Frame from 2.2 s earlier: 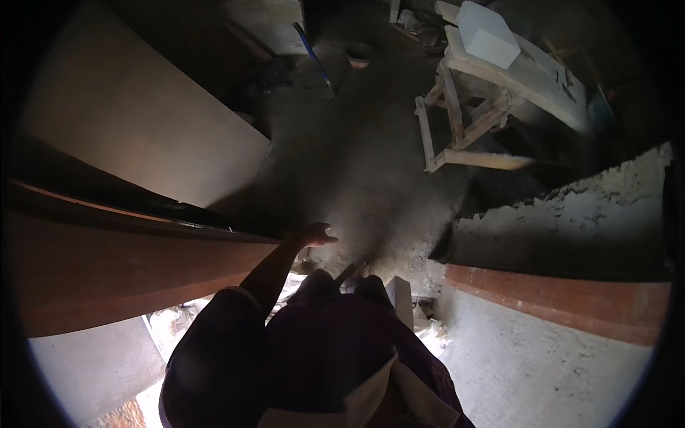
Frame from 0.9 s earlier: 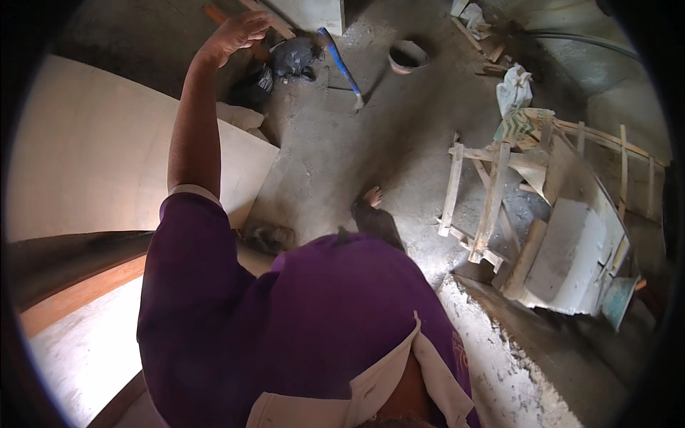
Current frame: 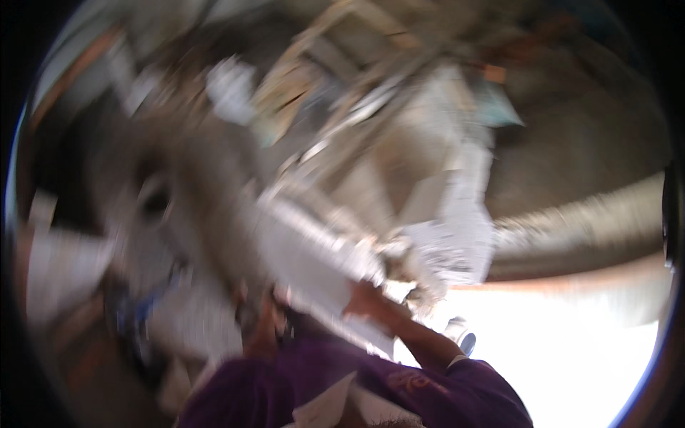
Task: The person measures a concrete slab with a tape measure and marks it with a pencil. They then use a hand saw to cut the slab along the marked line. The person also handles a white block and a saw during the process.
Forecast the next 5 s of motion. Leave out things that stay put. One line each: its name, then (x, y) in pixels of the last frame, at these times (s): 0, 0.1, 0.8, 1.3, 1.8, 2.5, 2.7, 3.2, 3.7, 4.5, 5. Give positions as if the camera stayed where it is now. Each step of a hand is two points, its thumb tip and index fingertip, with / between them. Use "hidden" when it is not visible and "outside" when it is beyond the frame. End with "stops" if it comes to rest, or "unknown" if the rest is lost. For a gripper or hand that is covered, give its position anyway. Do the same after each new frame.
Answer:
long white concrete block: (319, 278) (313, 291) (262, 277) (261, 237) (320, 154) (420, 109) (425, 154) (418, 184) (429, 155) (448, 169) (452, 151)
left hand: (268, 289)/(281, 298) (262, 296)/(281, 313) unknown
right hand: (345, 317)/(349, 281) (327, 324)/(325, 285) (282, 310)/(286, 275) (307, 315)/(325, 270) (348, 309)/(405, 266) (361, 227)/(440, 209) (396, 221)/(455, 216) (419, 281)/(450, 279) (428, 188)/(450, 210) (349, 356)/(357, 353) (311, 421)/(312, 420)

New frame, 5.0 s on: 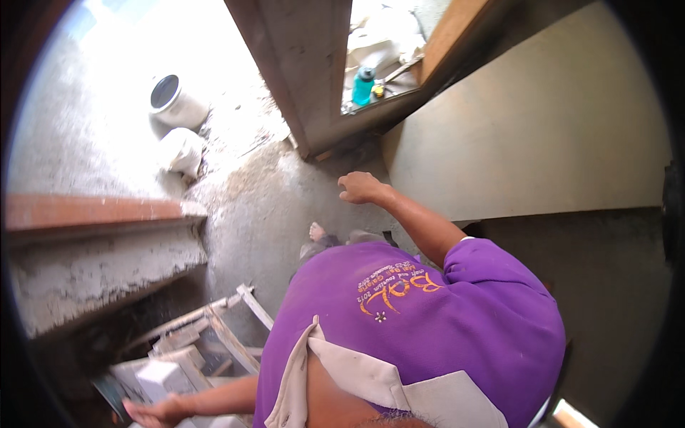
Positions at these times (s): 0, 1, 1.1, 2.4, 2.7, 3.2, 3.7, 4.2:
long white concrete block: (161, 412) (161, 412) (161, 412) (161, 412) (161, 412) (161, 412) outside outside
yellow and black tape measure: (378, 91) (378, 91) (378, 91) (320, 214) (229, 388) outside outside outside
left hand: (127, 405)/(123, 400) (266, 7)/outside (267, 6)/outside (294, 256)/(274, 248) (246, 360)/(220, 361) outside outside outside
right hand: (344, 195)/(343, 185) (375, 106)/(375, 99) (374, 105)/(373, 98) (327, 229)/(309, 203) (252, 360)/(209, 368) outside/(174, 427) outside outside

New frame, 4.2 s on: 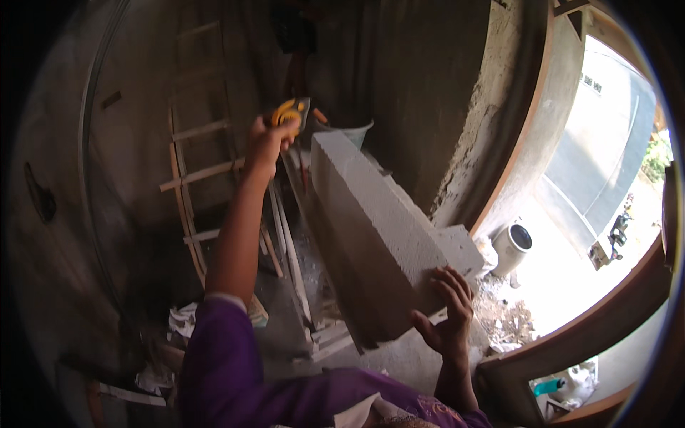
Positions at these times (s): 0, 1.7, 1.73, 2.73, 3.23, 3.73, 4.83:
left hand: (295, 120)/(281, 118) (354, 98)/(346, 86) (364, 113)/(360, 99) (401, 199)/(387, 199) (404, 195)/(389, 196) (395, 192)/(387, 192) (401, 202)/(391, 198)
right hand: (408, 311)/(432, 282) (409, 305)/(433, 293) (409, 305)/(433, 293) (389, 285)/(406, 257) (387, 289)/(403, 268) (385, 293)/(398, 272) (397, 301)/(399, 269)

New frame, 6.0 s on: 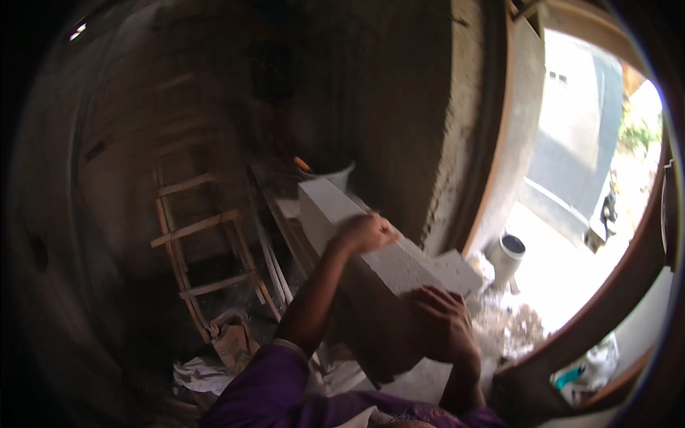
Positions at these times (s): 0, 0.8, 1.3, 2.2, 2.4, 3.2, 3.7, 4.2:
long white concrete block: (364, 273) (377, 271) (348, 291) (354, 294) (359, 294) (367, 285) (384, 281) (375, 273)
yellow and black tape measure: hidden hidden hidden hidden hidden (354, 137) (453, 139) (512, 232)
left hand: (396, 236)/(385, 231) (378, 224)/(371, 224) (361, 217)/(350, 209) (359, 216)/(347, 205) (357, 215)/(348, 210) (364, 220)/(355, 216) (376, 213)/(367, 208) (508, 263)/(493, 234)
right hand: (407, 332)/(407, 305) (392, 332)/(399, 310) (480, 288)/(485, 280) (442, 203)/(437, 201) (423, 175)/(420, 176) (345, 136)/(343, 142) (460, 129)/(450, 124) (522, 238)/(518, 218)

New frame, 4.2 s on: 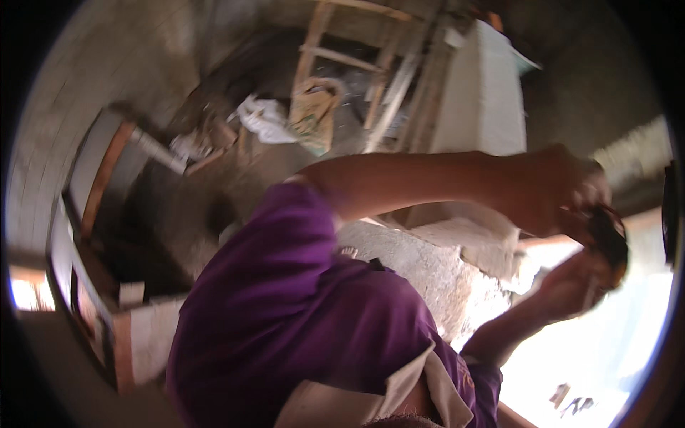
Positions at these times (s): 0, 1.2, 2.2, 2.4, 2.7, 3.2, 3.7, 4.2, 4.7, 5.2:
yellow and black tape measure: (607, 241) (474, 342) (512, 328) (519, 333) (526, 341) (538, 326) (543, 331) (539, 337) (547, 363) (547, 363)
left hand: (581, 251)/(599, 208) (469, 347)/(480, 333) (526, 313)/(545, 288) (530, 327)/(538, 313) (526, 336)/(521, 327) (533, 311)/(533, 305) (574, 215)/(572, 215) (592, 235)/(591, 234) (595, 279)/(593, 275) (597, 298)/(596, 296)
right hand: (602, 264)/(615, 248) (465, 339)/(487, 342) (524, 326)/(509, 320) (532, 332)/(516, 324) (523, 345)/(528, 330) (538, 333)/(540, 315) (546, 332)/(542, 323) (550, 337)/(544, 330) (556, 363)/(550, 358) (555, 362)/(552, 358)

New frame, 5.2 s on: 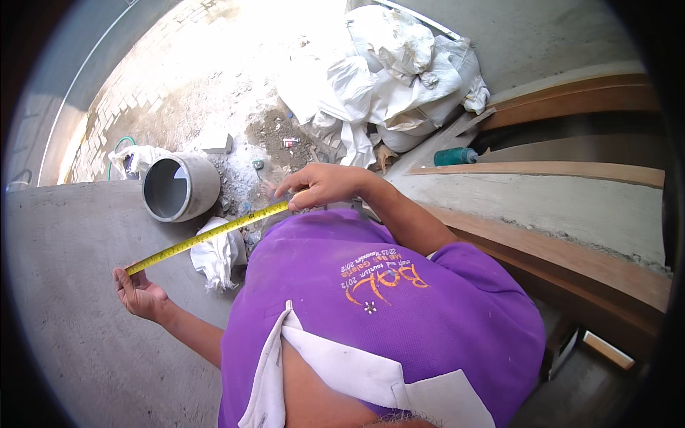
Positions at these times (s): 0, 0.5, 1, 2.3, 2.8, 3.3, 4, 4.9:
yellow and black tape measure: (302, 199) (190, 146) (204, 71) hidden (142, 29) (78, 107) (75, 140) (79, 166)
left hand: (119, 270)/(117, 267) (146, 168)/(141, 166) (134, 132)/(134, 133) (25, 219)/(23, 254) (63, 158)/(68, 179) (71, 115)/(78, 109) (74, 138)/(77, 138) (76, 165)/(81, 167)
right hand: (295, 208)/(282, 199) (179, 155)/(181, 149) (192, 68)/(191, 73) (209, 34)/(214, 31) (134, 34)/(137, 33) (72, 110)/(75, 115) (46, 104)/(48, 108) unknown

